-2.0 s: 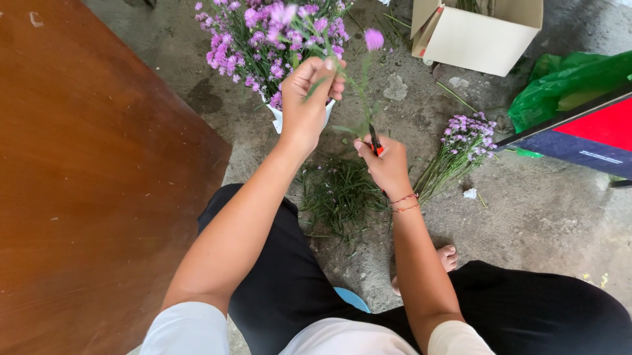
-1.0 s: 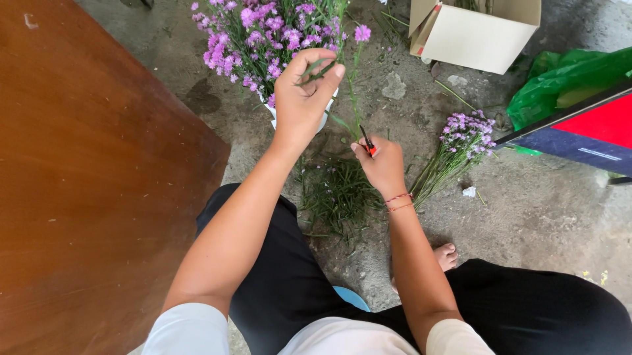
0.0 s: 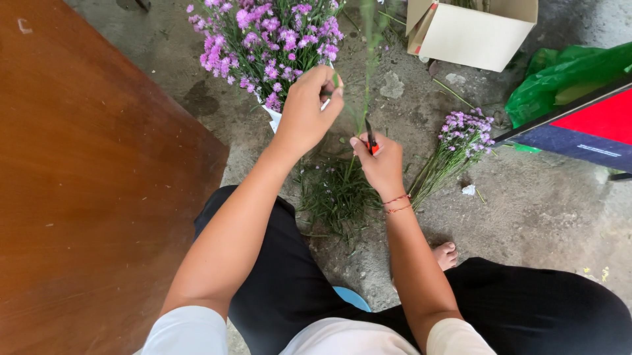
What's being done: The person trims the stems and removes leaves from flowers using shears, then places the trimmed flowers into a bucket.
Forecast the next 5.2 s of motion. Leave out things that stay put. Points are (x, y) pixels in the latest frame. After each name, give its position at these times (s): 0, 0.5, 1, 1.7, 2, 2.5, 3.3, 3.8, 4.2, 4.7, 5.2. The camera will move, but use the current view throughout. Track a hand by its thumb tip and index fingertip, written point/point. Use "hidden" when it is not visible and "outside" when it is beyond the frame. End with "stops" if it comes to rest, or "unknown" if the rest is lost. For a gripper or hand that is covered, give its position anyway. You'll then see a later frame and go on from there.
red and black cutter: (372, 143) (397, 150) (394, 148) (404, 150) (400, 148) (373, 154) (364, 179) (364, 163) (360, 187) (356, 214) (351, 237)
purple flower stem: (368, 79) (422, 86) (405, 80) (405, 82) (374, 78) (355, 68) (329, 64) (305, 65) (294, 65) (297, 49) (360, 56)
left hand: (337, 91)/(333, 97) (344, 142)/(334, 151) (376, 121)/(378, 111) (363, 140)/(356, 131) (380, 118)/(388, 115) (365, 101)/(369, 90) (349, 91)/(351, 78) (328, 83)/(333, 72) (326, 86)/(332, 77) (311, 68)/(318, 65) (347, 99)/(354, 91)
right hand: (355, 139)/(358, 153) (381, 126)/(379, 128) (374, 132)/(375, 134) (383, 129)/(380, 130) (377, 131)/(379, 127) (377, 129)/(373, 109) (370, 132)/(368, 115) (375, 133)/(361, 119) (365, 137)/(356, 142) (332, 191)/(343, 207) (343, 186)/(344, 184)

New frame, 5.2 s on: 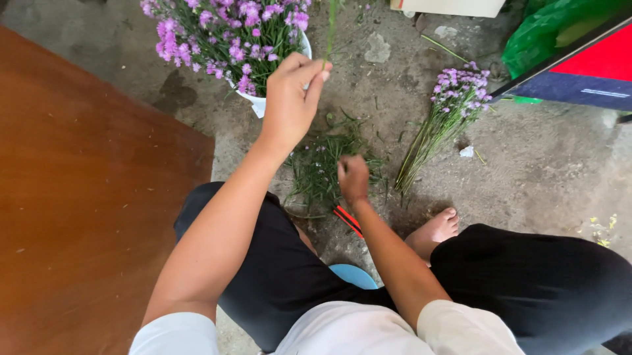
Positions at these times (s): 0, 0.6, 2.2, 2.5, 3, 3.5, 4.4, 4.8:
purple flower stem: (333, 20) (432, 97) hidden hidden hidden hidden hidden hidden
left hand: (325, 73)/(332, 62) (354, 93)/(345, 56) (278, 46)/(263, 37) (282, 11)/outside (375, 46)/(381, 34) (322, 6)/outside outside/(263, 13) (289, 13)/(295, 4)
right hand: (340, 163)/(340, 161) (400, 138)/(395, 141) unknown

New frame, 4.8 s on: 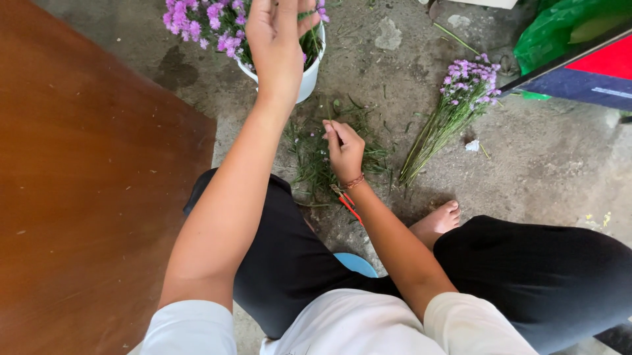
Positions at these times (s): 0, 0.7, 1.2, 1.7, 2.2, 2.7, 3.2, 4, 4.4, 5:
red and black cutter: (349, 205) (344, 202) (346, 172) (360, 125) (350, 154) (345, 171) (373, 126) (414, 179) (407, 170) (325, 58)
purple flower stem: hidden (338, 49) (334, 42) (333, 46) (335, 39) (318, 37) (326, 36) (442, 118) hidden hidden
left hand: outside (356, 56)/(361, 48) (354, 45)/(357, 58) (355, 49)/(360, 57) (357, 45)/(363, 62) (335, 37)/(341, 54) (352, 50)/(350, 75) (362, 76)/(354, 33) (276, 29)/(270, 26) (257, 36)/(254, 29)
right hand: (329, 127)/(323, 123) (345, 206)/(353, 198) (342, 174)/(343, 163) (369, 113)/(367, 90) (364, 127)/(354, 135) (343, 171)/(350, 180) (351, 114)/(351, 106) (416, 170)/(413, 177) (408, 157)/(406, 168) (314, 58)/(318, 62)

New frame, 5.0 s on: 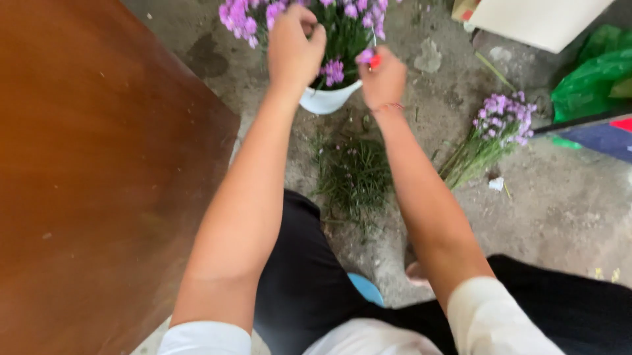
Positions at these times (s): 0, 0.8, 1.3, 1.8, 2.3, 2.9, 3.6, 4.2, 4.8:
red and black cutter: (375, 62) (457, 57) (432, 72) (384, 122) (411, 128) (403, 142) (423, 133) (425, 192) (416, 184)
purple flower stem: hidden (432, 24) (405, 66) (363, 38) (403, 26) (407, 28) (416, 32) (467, 144) hidden
left hand: (319, 28)/(317, 21) (428, 58)/(410, 72) (417, 33)/(405, 53) outside/(333, 17) (410, 71)/(404, 87) (429, 62)/(429, 70) (419, 75)/(414, 88) (406, 80)/(406, 64) (373, 41)/(364, 52)
right hand: (363, 60)/(367, 65) (431, 32)/(429, 37) (407, 54)/(406, 59) (364, 107)/(359, 113) (397, 108)/(393, 112) (422, 114)/(412, 98) (405, 113)/(403, 112) (427, 183)/(422, 186) (412, 177)/(413, 177)

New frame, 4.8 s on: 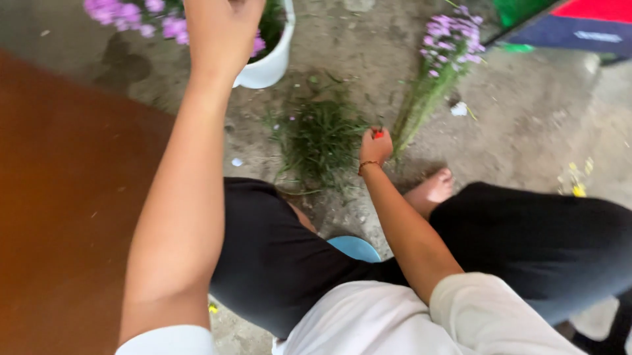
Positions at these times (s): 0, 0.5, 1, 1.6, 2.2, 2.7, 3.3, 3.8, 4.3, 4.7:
red and black cutter: (377, 136) (265, 46) (341, 2) (325, 29) (314, 103) (334, 97) (331, 56) (328, 55) (319, 109) (340, 104)
pair of purple flower stems: hidden hidden outside (285, 8) (263, 34) (261, 32) (286, 16) (286, 17) (271, 36) (306, 13)
left hand: (259, 4)/(254, 20) outside/(178, 17) outside outside/(279, 1) outside outside/(237, 11) (296, 7)/(273, 10) (297, 5)/(262, 26) outside/(250, 1) (321, 45)/(329, 48)
right hand: (371, 130)/(373, 130) (250, 48)/(255, 40) outside (289, 10)/(290, 15) (291, 85)/(286, 95) (313, 76)/(311, 83) (302, 41)/(301, 35) (298, 36)/(295, 44) (298, 92)/(294, 96) (320, 84)/(313, 86)

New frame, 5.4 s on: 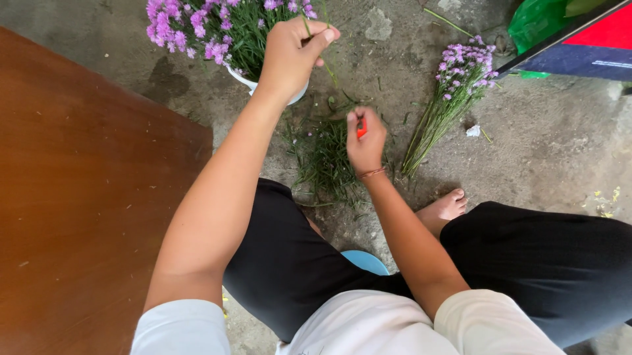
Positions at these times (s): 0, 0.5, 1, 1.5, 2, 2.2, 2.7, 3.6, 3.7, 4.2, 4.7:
red and black cutter: (361, 129) (367, 126) (373, 128) (377, 124) (373, 152) (369, 131) (383, 118) (392, 191) (397, 191) (381, 172) (362, 141)
pair of purple flower stems: (314, 20) (311, 22) (315, 24) (299, 32) (235, 32) (224, 3) (354, 62) (450, 105) (443, 108) stops
left hand: (333, 37)/(341, 37) (343, 42)/(334, 60) (376, 68)/(371, 65) (382, 70)/(385, 73) (342, 28)/(353, 32) (334, 29)/(342, 43) (371, 88)/(354, 43) (323, 37)/(319, 21) (261, 10)/(255, 1) (269, 17)/outside outside
right hand: (350, 117)/(348, 120) (353, 111)/(355, 106) (384, 96)/(367, 91) (387, 99)/(382, 78) (382, 113)/(378, 101) (365, 107)/(356, 123) (374, 100)/(372, 105) (408, 173)/(402, 173) (406, 172)/(403, 180) (380, 157)/(381, 164) (344, 127)/(351, 116)

